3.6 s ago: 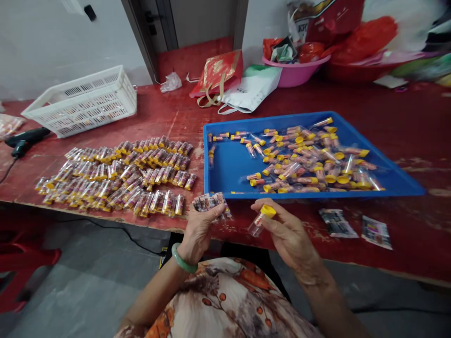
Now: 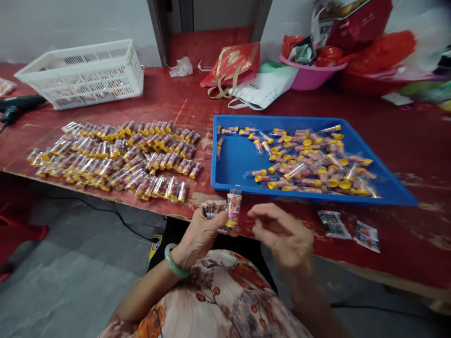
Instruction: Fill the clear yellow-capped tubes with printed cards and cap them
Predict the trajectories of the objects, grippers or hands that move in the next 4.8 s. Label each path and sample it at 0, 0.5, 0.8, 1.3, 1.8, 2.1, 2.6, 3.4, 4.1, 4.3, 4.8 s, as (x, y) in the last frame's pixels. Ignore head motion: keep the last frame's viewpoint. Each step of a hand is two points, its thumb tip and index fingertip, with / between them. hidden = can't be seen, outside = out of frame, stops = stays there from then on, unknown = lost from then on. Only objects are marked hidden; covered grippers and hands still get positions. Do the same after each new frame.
stack of printed cards: (214, 208) (195, 206) (186, 204) (188, 206) (188, 207) (183, 206) (171, 198) (155, 193) (188, 183) (193, 185) (211, 190)
clear yellow-capped tube: (233, 209) (212, 206) (202, 202) (203, 206) (203, 207) (198, 206) (190, 197) hidden hidden hidden hidden
clear yellow-capped tube: hidden hidden hidden hidden hidden hidden hidden hidden (231, 134) (241, 137) (235, 200)
left hand: (232, 211)/(234, 213) (207, 205)/(212, 206) (201, 203)/(205, 203) (202, 207)/(207, 202) (200, 206)/(206, 205) (196, 204)/(204, 203) (175, 192)/(188, 198) (161, 187)/(169, 194) (194, 176)/(195, 180) (200, 176)/(201, 177) (220, 184)/(220, 183)
right hand: (253, 225)/(251, 211) (213, 225)/(219, 186) (210, 216)/(207, 193) (209, 218)/(200, 189) (209, 219)/(200, 189) (199, 226)/(196, 190) (187, 181)/(189, 180) (187, 116)/(193, 118) (227, 135)/(228, 132) (238, 136)/(237, 135) (221, 189)/(223, 191)

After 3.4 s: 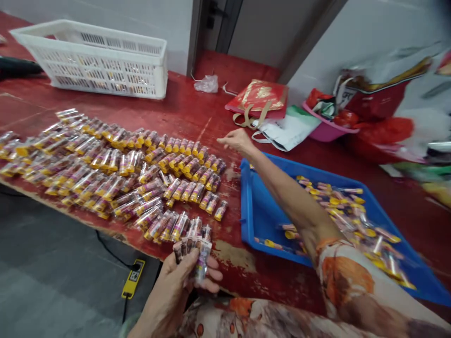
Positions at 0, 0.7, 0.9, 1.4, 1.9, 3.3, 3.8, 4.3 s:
stack of printed cards: (192, 253) (242, 250) (248, 255) (276, 272) (234, 273) hidden hidden (195, 313)
clear yellow-capped tube: hidden (265, 172) (293, 189) (304, 290) (283, 288) hidden hidden (220, 294)
left hand: (203, 248)/(211, 258) (257, 246)/(247, 243) (264, 247)/(254, 241) (297, 271)/(283, 258) (251, 268)/(237, 253) unknown
right hand: (223, 140)/(228, 144) (260, 172)/(261, 169) (291, 187)/(286, 183) (285, 267)/(280, 267) (292, 281)/(273, 262) unknown

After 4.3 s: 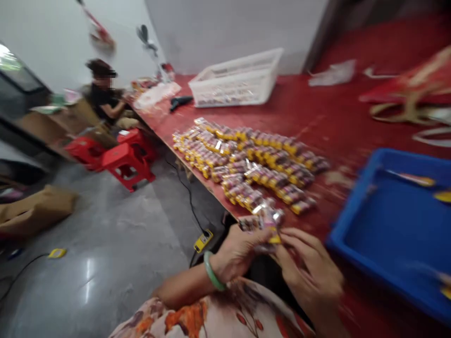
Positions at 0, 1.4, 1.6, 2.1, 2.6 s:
stack of printed cards: (252, 223) (273, 232) (272, 234) (273, 239) (271, 237)
clear yellow-capped tube: (274, 227) (297, 241) (297, 242) (297, 250) (292, 248)
left hand: (277, 234)/(275, 228) (301, 250)/(297, 243) (301, 252)/(296, 245) (302, 259)/(301, 254) (298, 259)/(296, 256)
right hand: (281, 251)/(283, 242) (301, 263)/(304, 256) (300, 263)/(300, 257) (320, 252)/(318, 238) (297, 233)/(293, 230)

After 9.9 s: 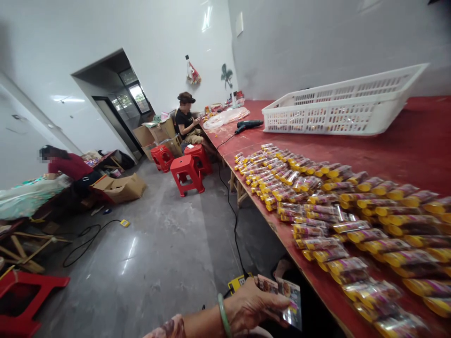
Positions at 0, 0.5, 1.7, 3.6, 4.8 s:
stack of printed cards: (280, 295) (314, 300) (331, 321) (307, 292) (333, 321)
left hand: (292, 305)/(295, 298) (333, 309)/(328, 304) outside/(343, 334) (344, 308)/(340, 305) outside

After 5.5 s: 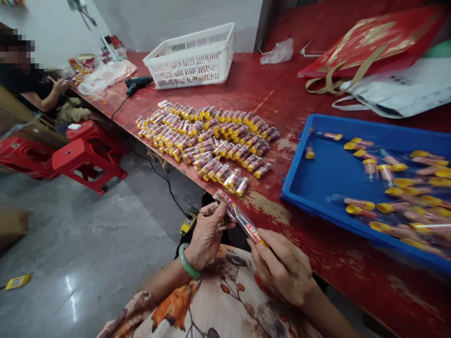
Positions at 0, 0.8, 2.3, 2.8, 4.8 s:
stack of printed cards: (211, 209) (209, 209) (225, 218) (225, 218) (204, 228)
clear yellow-capped tube: (247, 226) (248, 228) (242, 214) (240, 212) (212, 226)
left hand: (228, 204)/(229, 209) (227, 205)/(227, 209) (247, 224)/(245, 221) (248, 224)/(246, 224) (217, 237)/(214, 238)
right hand: (254, 246)/(252, 249) (252, 242)/(258, 242) (250, 227)/(248, 220) (249, 228)/(244, 222) unknown

